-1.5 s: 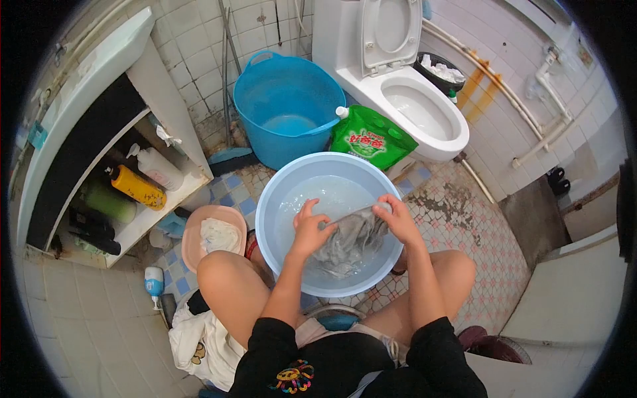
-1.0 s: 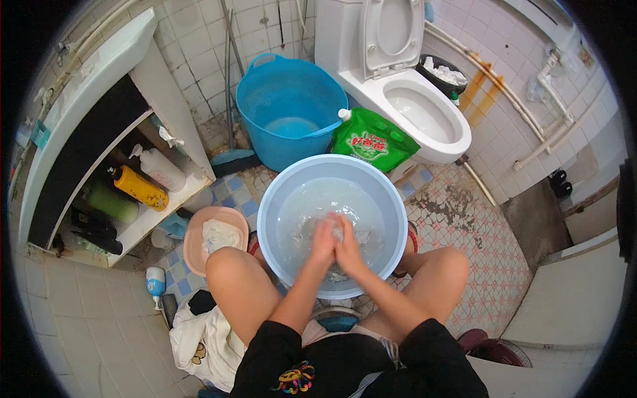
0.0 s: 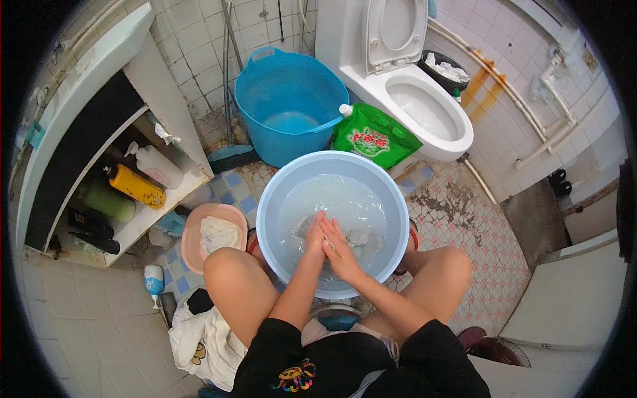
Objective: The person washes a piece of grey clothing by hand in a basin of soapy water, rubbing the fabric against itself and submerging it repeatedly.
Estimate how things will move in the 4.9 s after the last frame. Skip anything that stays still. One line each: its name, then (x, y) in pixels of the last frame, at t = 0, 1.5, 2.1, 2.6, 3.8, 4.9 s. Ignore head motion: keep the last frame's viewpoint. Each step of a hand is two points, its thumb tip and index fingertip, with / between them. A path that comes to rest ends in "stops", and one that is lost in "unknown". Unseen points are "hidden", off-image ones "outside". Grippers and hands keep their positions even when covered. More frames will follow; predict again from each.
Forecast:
grey garment: (343, 244) (342, 241) (323, 243) (339, 244) (318, 245) (338, 242)
left hand: (322, 217)/(330, 212) (326, 213)/(335, 211) (351, 230)/(352, 228) (328, 217)/(334, 214) (336, 224)/(339, 224) (346, 224)/(350, 233)
right hand: (325, 243)/(324, 223) (332, 231)/(334, 214) (359, 211)/(356, 204) (328, 237)/(327, 216) (340, 222)/(338, 205) (360, 213)/(364, 216)

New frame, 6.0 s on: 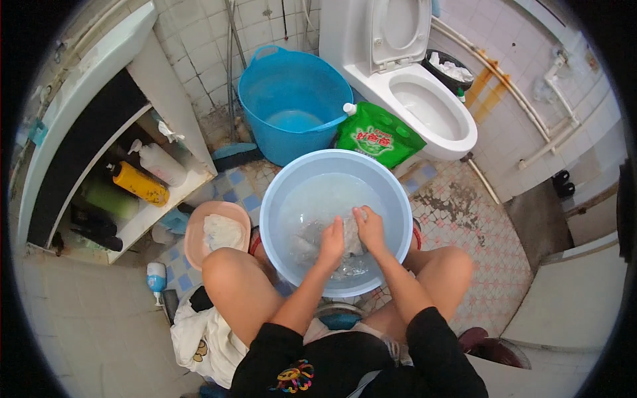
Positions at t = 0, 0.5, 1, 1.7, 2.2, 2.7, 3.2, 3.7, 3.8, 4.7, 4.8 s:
grey garment: (338, 242) (340, 239) (330, 242) (333, 244) (333, 243) (322, 246) (333, 247) (340, 237) (339, 238) (316, 245) (318, 245)
left hand: (332, 220)/(343, 229) (341, 232)/(338, 229) (321, 215)/(320, 209) (336, 222)/(339, 221) (317, 221)/(330, 219) (343, 229)/(345, 221) (338, 222)/(339, 218) (325, 217)/(328, 220) (321, 213)/(324, 217) (334, 228)/(341, 226) (337, 227)/(343, 225)
right hand: (351, 213)/(355, 218) (356, 203)/(355, 204) (335, 225)/(334, 208) (339, 227)/(340, 212) (322, 239)/(323, 217) (347, 222)/(344, 210) (335, 229)/(337, 212) (365, 200)/(358, 204) (362, 202)/(355, 207) (341, 218)/(342, 204) (348, 217)/(350, 204)

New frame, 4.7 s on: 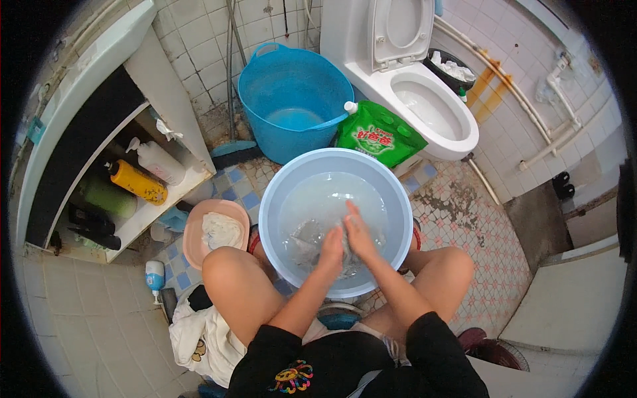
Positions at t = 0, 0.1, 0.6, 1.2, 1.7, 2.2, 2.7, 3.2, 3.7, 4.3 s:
grey garment: (320, 244) (322, 243) (345, 244) (325, 243) (345, 233) (350, 231) (331, 245) (336, 242) (325, 242) (344, 240)
left hand: (340, 227)/(346, 225) (343, 226)/(349, 224) (324, 216)/(332, 214) (340, 228)/(345, 224) (336, 221)/(338, 224) (336, 210)/(340, 205) (336, 219)/(339, 222) (326, 217)/(335, 215) (343, 227)/(352, 230) (328, 221)/(324, 215)
right hand: (347, 217)/(348, 203) (353, 216)/(356, 203) (324, 241)/(321, 220) (352, 216)/(353, 199) (372, 195)/(369, 196) (367, 204)/(370, 199) (339, 225)/(342, 207) (332, 234)/(332, 214) (356, 214)/(359, 199) (361, 214)/(365, 212)

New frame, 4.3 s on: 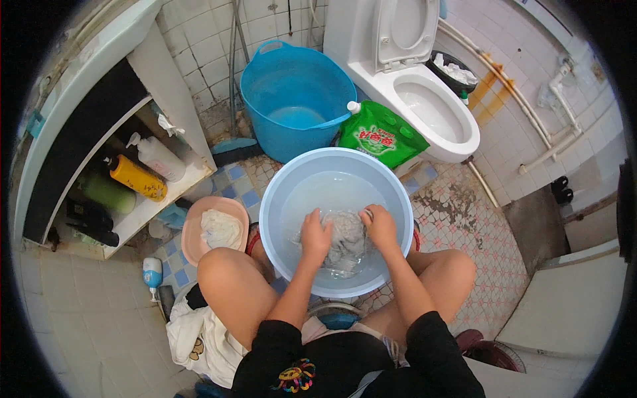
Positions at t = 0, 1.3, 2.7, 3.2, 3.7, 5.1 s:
grey garment: (344, 240) (361, 234) (322, 238) (343, 238) (328, 239) (345, 253)
left hand: (329, 220)/(326, 215) (351, 236)/(350, 226) (341, 223)/(347, 216) (336, 218)/(343, 215) (346, 224)/(352, 221) (347, 230)/(346, 218)
right hand: (362, 214)/(366, 213) (391, 220)/(388, 211) (348, 219)/(347, 206) (339, 229)/(337, 212) (354, 218)/(355, 203) (353, 231)/(349, 235)

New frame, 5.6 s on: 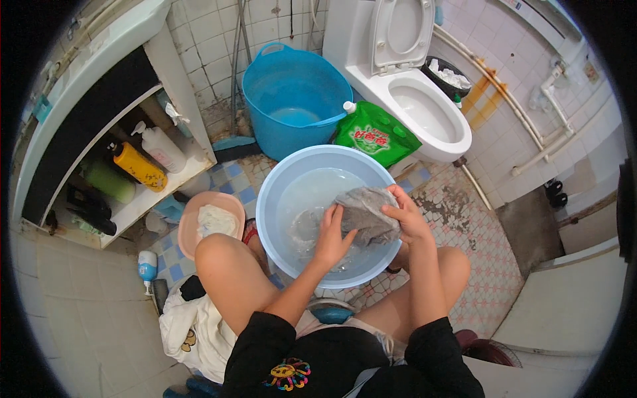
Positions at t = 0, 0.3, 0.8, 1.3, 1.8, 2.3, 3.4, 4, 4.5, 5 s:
grey garment: (364, 217) (368, 216) (367, 217) (347, 227) (356, 230) (348, 227) (331, 236) (341, 235) (323, 239) (342, 231)
left hand: (353, 231)/(347, 211) (346, 222)/(344, 210) (350, 230)/(348, 227) (333, 217)/(330, 220) (341, 228)/(338, 226) (337, 210)/(339, 212) (321, 209)/(331, 218) (322, 210)/(333, 221) (321, 211)/(329, 217) (332, 204)/(333, 210)
right hand: (381, 205)/(383, 195) (393, 199)/(399, 193) (389, 199)/(397, 193) (384, 208)/(383, 189) (384, 204)/(381, 187) (362, 206)/(364, 203) (339, 208)/(342, 217) (349, 201)/(351, 212) (336, 213)/(341, 222) (355, 204)/(354, 207)

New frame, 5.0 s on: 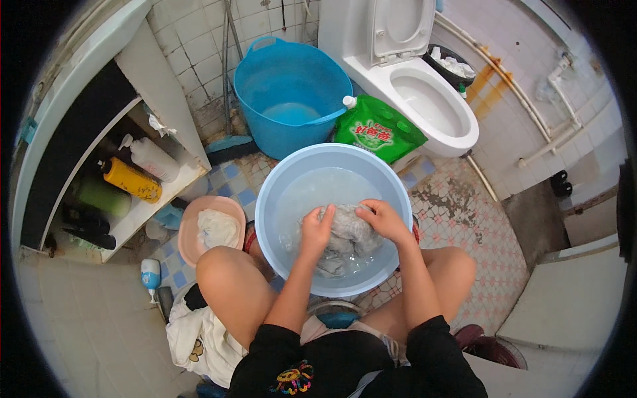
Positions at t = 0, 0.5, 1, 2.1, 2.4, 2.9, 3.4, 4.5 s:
grey garment: (345, 236) (330, 245) (340, 241) (340, 244) (338, 239) (334, 241) (332, 239) (316, 237)
left hand: (333, 208)/(335, 213) (325, 209)/(335, 229) (341, 215)/(340, 223) (329, 231)/(331, 218) (331, 218)/(328, 212) (329, 214)/(336, 213) (340, 218)/(344, 216) (333, 219)/(341, 216)
right hand: (357, 209)/(357, 211) (337, 219)/(345, 229) (352, 208)/(358, 216) (357, 221)/(355, 214) (350, 214)/(353, 214) (334, 224)/(338, 205) (349, 212)/(348, 201) (338, 220)/(339, 203)

